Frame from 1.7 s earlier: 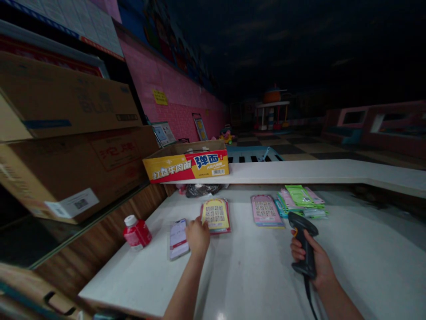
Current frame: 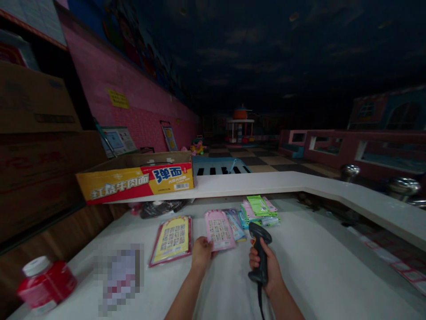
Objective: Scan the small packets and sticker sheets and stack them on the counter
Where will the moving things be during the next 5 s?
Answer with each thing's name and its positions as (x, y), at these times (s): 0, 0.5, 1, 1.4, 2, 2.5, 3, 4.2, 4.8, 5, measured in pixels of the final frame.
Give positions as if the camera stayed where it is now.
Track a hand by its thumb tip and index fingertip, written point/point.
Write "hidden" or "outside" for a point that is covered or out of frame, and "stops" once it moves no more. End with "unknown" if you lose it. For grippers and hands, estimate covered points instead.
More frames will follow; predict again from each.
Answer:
black handheld barcode scanner: (260, 251) (255, 266) (264, 287) (258, 272) (263, 257) (264, 256) (264, 254) (262, 251) (257, 260) (257, 274)
pink sticker sheet: (219, 230) (215, 227) (218, 229) (218, 226) (216, 227) (176, 242) stops
light blue sticker sheet: (235, 223) (235, 223) (235, 223) (235, 223) (235, 223) (235, 223) (235, 223) (219, 231) (217, 232) (216, 229)
left hand: (213, 240)/(212, 243) (210, 245)/(211, 246) (212, 246)/(213, 247) (213, 245)/(213, 244) (210, 245)/(210, 244) (158, 252)/(158, 245) (178, 258)/(181, 248) (216, 241)/(208, 232) stops
right hand: (260, 238)/(254, 243) (246, 254)/(247, 259) (251, 274)/(255, 282) (247, 259)/(249, 268) (263, 245)/(256, 248) (263, 245)/(257, 248) (263, 244)/(257, 247) (263, 239)/(256, 243) (254, 246)/(250, 253) (248, 260)/(248, 266)

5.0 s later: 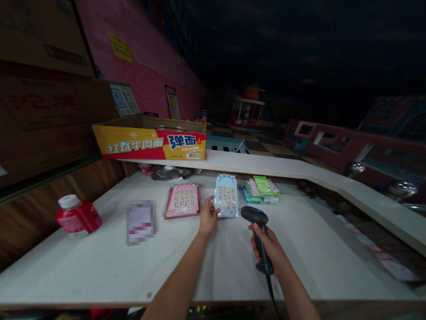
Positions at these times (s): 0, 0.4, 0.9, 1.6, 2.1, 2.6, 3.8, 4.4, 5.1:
black handheld barcode scanner: (259, 234) (259, 239) (262, 220) (263, 221) (264, 221) (264, 220) (261, 220) (252, 235) (253, 233)
light blue sticker sheet: (226, 196) (228, 195) (227, 196) (189, 190) (185, 197) (182, 199) stops
purple sticker sheet: (243, 197) (243, 197) (243, 197) (243, 197) (243, 197) (243, 197) (227, 194) stops
left hand: (220, 208)/(214, 197) (220, 208)/(215, 198) (219, 209)/(216, 201) (178, 201)/(177, 193) (187, 213)/(190, 207) (223, 209)/(222, 206) (222, 209)/(216, 207) stops
right hand: (253, 223)/(250, 228) (252, 228)/(252, 236) (262, 210)/(255, 215) (265, 212)/(260, 215) (265, 212)/(260, 214) (266, 210)/(259, 213) (263, 211)/(256, 213) (245, 226)/(245, 232) (248, 222)/(247, 231)

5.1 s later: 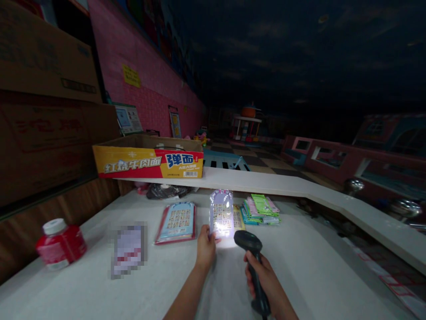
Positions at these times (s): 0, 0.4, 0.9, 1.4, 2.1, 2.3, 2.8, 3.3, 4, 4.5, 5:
black handheld barcode scanner: (254, 261) (257, 257) (266, 253) (268, 253) (268, 247) (267, 248) (268, 247) (264, 252) (259, 282) (259, 268) (265, 251)
purple sticker sheet: (222, 214) (222, 214) (224, 217) (180, 220) stops
yellow sticker sheet: (238, 219) (238, 219) (238, 219) (238, 219) (238, 219) (238, 219) (239, 218) (224, 218) stops
left hand: (216, 231)/(214, 229) (218, 230)/(214, 229) (216, 232)/(212, 230) (164, 230)/(161, 223) (221, 229)/(220, 227) (234, 228)/(222, 225) (230, 229)/(226, 224) (218, 235)/(214, 233) (215, 236)/(214, 234) (218, 235)/(215, 233) (216, 234)/(214, 230)
right hand: (247, 249)/(246, 260) (253, 244)/(248, 252) (267, 240)/(259, 243) (268, 242)/(262, 244) (270, 237)/(261, 240) (270, 236)/(260, 239) (270, 235)/(261, 239) (264, 240)/(256, 244) (252, 269)/(250, 278) (256, 252)/(250, 260) (266, 240)/(258, 245)

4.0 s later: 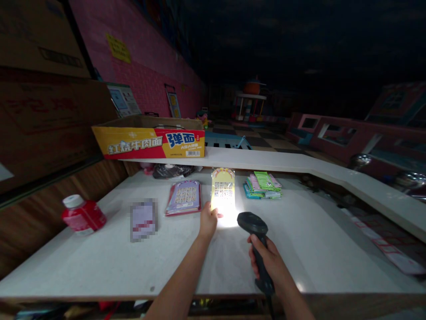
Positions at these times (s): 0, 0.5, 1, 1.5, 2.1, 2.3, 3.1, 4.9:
black handheld barcode scanner: (258, 244) (258, 232) (264, 220) (266, 220) (266, 220) (266, 219) (266, 219) (289, 219)
yellow sticker sheet: (224, 193) (223, 192) (224, 194) (187, 196) (187, 196) (187, 196) (185, 193) (183, 196)
small green packet: (264, 181) (264, 181) (264, 181) (264, 181) (264, 181) (264, 181) (264, 181) (256, 177)
left hand: (218, 209)/(216, 207) (220, 208)/(217, 206) (219, 207)/(216, 204) (173, 206)/(171, 198) (194, 208)/(181, 203) (197, 208)/(183, 199) (194, 202)/(177, 196) (248, 181)/(249, 182)
right hand: (251, 234)/(249, 241) (255, 220)/(250, 227) (265, 211)/(258, 215) (268, 211)/(262, 214) (269, 212)/(262, 214) (268, 211)/(262, 213) (268, 211)/(262, 213) (290, 209)/(281, 213)

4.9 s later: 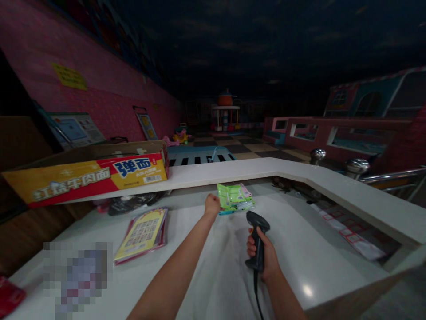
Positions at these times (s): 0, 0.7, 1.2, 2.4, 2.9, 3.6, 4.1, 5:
black handheld barcode scanner: (258, 238) (230, 262) (236, 251) (257, 243) (258, 238) (257, 238) (253, 245) (234, 261)
small green packet: (224, 195) (193, 226) (189, 226) (176, 221) stops
small green packet: (236, 193) (236, 193) (236, 193) (236, 193) (236, 193) (233, 191) (198, 222) (199, 221)
left hand: (218, 200)/(220, 200) (186, 232)/(186, 235) (183, 232)/(184, 233) (196, 228)/(193, 221) (233, 197)/(229, 194) (233, 196)/(230, 194) (191, 233)/(191, 230) (193, 232)/(193, 228)
right hand: (256, 227)/(251, 232) (222, 252)/(223, 257) (228, 240)/(230, 247) (256, 232)/(249, 235) (258, 227)/(250, 231) (257, 227)/(250, 231) (250, 233)/(243, 237) (223, 255)/(227, 259)

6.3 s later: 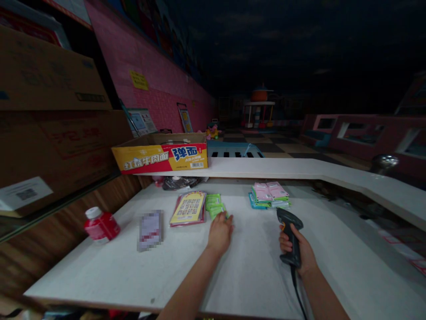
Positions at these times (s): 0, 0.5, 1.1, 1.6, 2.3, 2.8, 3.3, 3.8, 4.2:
black handheld barcode scanner: (291, 234) (292, 235) (288, 231) (288, 229) (288, 230) (278, 244) (282, 253) (285, 229) (287, 232)
small pink packet: (262, 191) (262, 191) (262, 191) (261, 187) (240, 203) (236, 209) (238, 208) (237, 210) (226, 207)
left hand: (230, 227)/(231, 218) (226, 225)/(224, 223) (249, 199)/(251, 198) (257, 191)/(254, 192) (240, 208)/(239, 209) (231, 216)/(233, 217) (232, 217)/(234, 217) (234, 215)/(235, 216) (223, 207)/(222, 207)
right hand: (289, 225)/(283, 227) (290, 226)/(285, 227) (288, 220)/(281, 223) (287, 219)/(280, 222) (288, 221)/(281, 224) (271, 232)/(268, 236) (273, 243)/(272, 250) (283, 219)/(277, 225) (284, 221)/(279, 225)

